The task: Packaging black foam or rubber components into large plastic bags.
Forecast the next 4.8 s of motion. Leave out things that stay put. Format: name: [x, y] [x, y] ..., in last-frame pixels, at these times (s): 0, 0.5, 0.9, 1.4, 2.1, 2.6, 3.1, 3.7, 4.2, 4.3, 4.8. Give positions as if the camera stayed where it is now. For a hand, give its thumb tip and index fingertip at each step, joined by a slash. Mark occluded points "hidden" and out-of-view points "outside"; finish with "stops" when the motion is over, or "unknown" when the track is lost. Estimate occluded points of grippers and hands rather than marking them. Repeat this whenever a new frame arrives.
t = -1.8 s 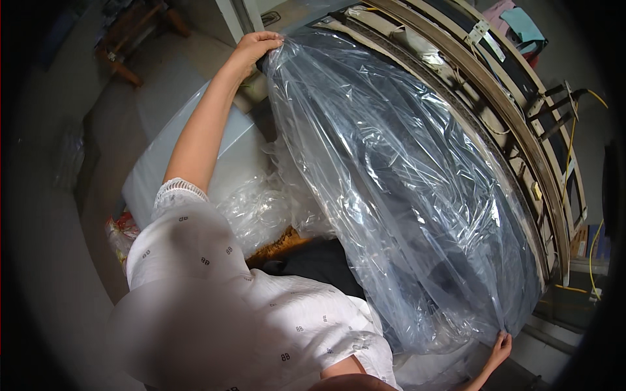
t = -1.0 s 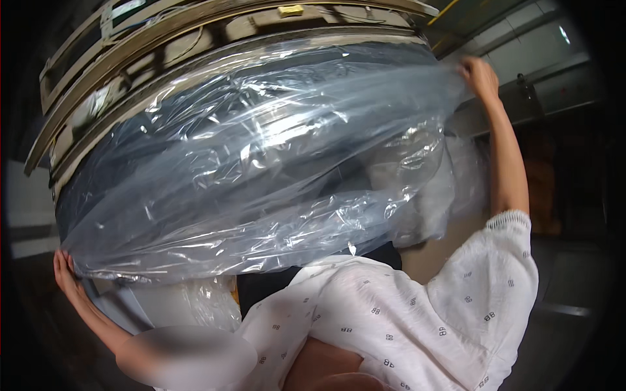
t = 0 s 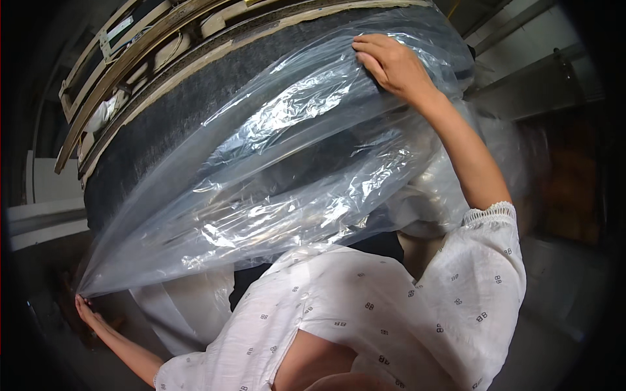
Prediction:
large clear plastic bag: [289, 166] [269, 164] [214, 171] [204, 177] [200, 163] [228, 140] [227, 132] [220, 136] [273, 131] [292, 129] [321, 136]
left hand: [76, 293]/[77, 293] [89, 308]/[88, 305] [81, 215]/[82, 213] [80, 231]/[78, 227] [62, 224]/[64, 218] [84, 166]/[85, 165] [86, 161]/[88, 165] [87, 169]/[92, 170] [67, 199]/[61, 196] [102, 134]/[102, 129] [161, 122]/[159, 123]
right hand: [362, 56]/[359, 39] [359, 22]/[356, 13] outside [430, 16]/[430, 17] outside outside outside outside [434, 32]/[433, 30] [442, 37]/[443, 36] [413, 52]/[417, 30]

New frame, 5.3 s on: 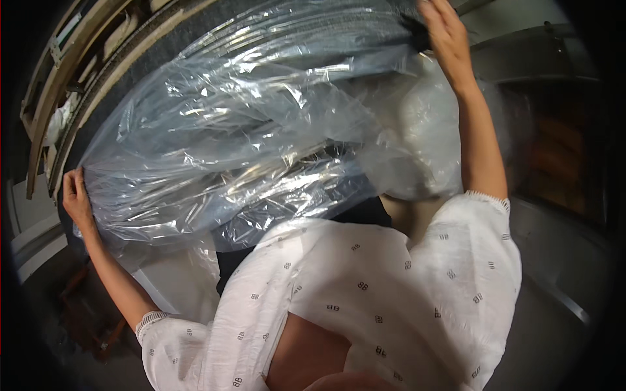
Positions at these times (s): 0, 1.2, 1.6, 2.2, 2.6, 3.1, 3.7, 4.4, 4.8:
large clear plastic bag: [254, 127] [249, 112] [248, 110] [218, 104] [212, 102] [207, 108] [249, 109] [296, 128] [308, 117]
left hand: [77, 170]/[77, 172] [75, 182]/[75, 180] [70, 202]/[71, 197] [63, 137]/[65, 135] [66, 138]/[67, 148] [58, 159]/[64, 159] [77, 201]/[81, 204] [75, 193]/[81, 195] [67, 156]/[72, 152]
right hand: [420, 10]/[412, 1] outside outside outside outside outside [399, 11]/[401, 8] [433, 75]/[429, 37] [454, 72]/[453, 36]

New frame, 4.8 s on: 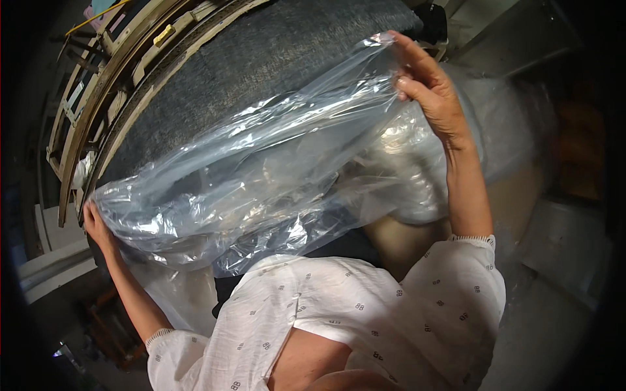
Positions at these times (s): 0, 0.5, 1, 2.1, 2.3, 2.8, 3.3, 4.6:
large clear plastic bag: [264, 166] [205, 173] [174, 207] [166, 243] [162, 267] [153, 274] [186, 245] [223, 152]
left hand: [90, 204]/[94, 200] [145, 42]/[137, 32] [155, 288]/[145, 295] [253, 294]/[248, 280] [199, 315]/[177, 302] [141, 276]/[135, 274] [128, 257]/[121, 242] [137, 125]/[150, 131]
right hand: [406, 83]/[394, 38] [235, 131]/[200, 107] [194, 151]/[186, 134] [175, 271]/[152, 249] [185, 274]/[167, 270] [186, 285]/[168, 275] [265, 285]/[277, 273] [199, 42]/[205, 42]

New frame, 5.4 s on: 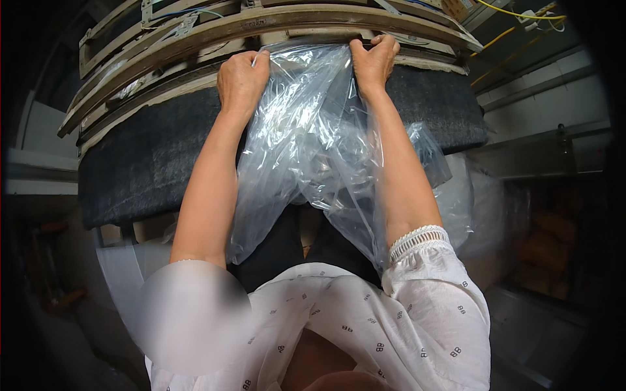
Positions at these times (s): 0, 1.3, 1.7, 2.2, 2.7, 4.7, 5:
large clear plastic bag: [313, 142] [292, 204] [306, 249] [332, 273] [344, 282] [351, 231] [316, 201]
left hand: [266, 52]/[260, 63] [195, 160]/[210, 159] [284, 180]/[285, 130] [364, 217]/[372, 189] [354, 237]/[385, 219] [78, 161]/[74, 160] [81, 188]/[78, 188]
right hand: [359, 43]/[375, 42] [333, 145]/[329, 139] [355, 212]/[352, 197] [377, 253]/[372, 243] [384, 254]/[376, 228] [558, 182]/[560, 183] [507, 163]/[501, 143]

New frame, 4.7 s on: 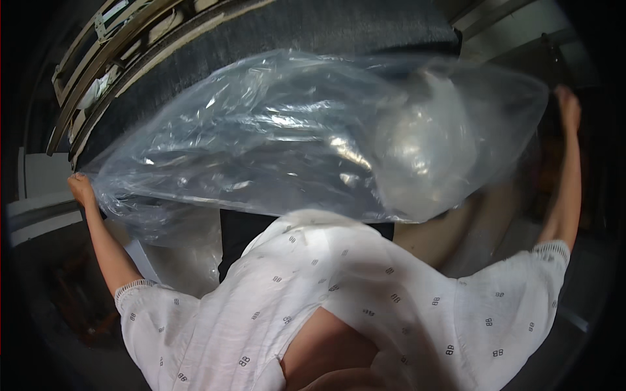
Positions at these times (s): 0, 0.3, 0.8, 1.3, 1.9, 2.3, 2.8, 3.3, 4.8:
large clear plastic bag: [308, 142] [312, 155] [332, 150] [302, 163] [320, 156] [366, 91] [326, 113] [238, 109] [242, 109]
left hand: [75, 173]/[72, 174] [85, 198]/[82, 200] [70, 188]/[68, 191] [75, 189]/[77, 194] [66, 190]/[68, 197] [63, 186]/[62, 190] [67, 187]/[67, 193] [70, 160]/[75, 160] [71, 158]/[73, 159]
right hand: [558, 88]/[562, 91] [476, 41]/[465, 27] [502, 181]/[508, 178] [524, 113]/[518, 122] [453, 186]/[452, 193] [548, 18]/[540, 12] [442, 15]/[456, 14] [437, 7]/[441, 3] [328, 162]/[310, 112]

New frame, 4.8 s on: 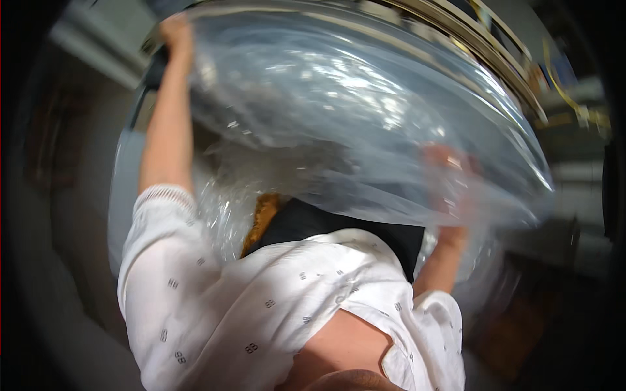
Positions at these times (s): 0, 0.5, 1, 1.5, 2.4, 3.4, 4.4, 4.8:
large clear plastic bag: [357, 122] [452, 178] [398, 150] [388, 140] [369, 111] [355, 98] [336, 111] [304, 100]
left hand: [174, 16]/[172, 20] [219, 10]/[217, 11] [140, 46]/[136, 45] [124, 57]/[120, 56] [185, 11]/[183, 11] [184, 13]/[184, 16] [203, 21]/[202, 26] [197, 24]/[197, 33]
right hand: [472, 227]/[481, 194] [580, 270]/[583, 269] [500, 167]/[509, 158] [503, 129]/[503, 129] [520, 123]/[521, 122] [526, 119]/[526, 124] [532, 157]/[535, 162] [449, 63]/[442, 56]

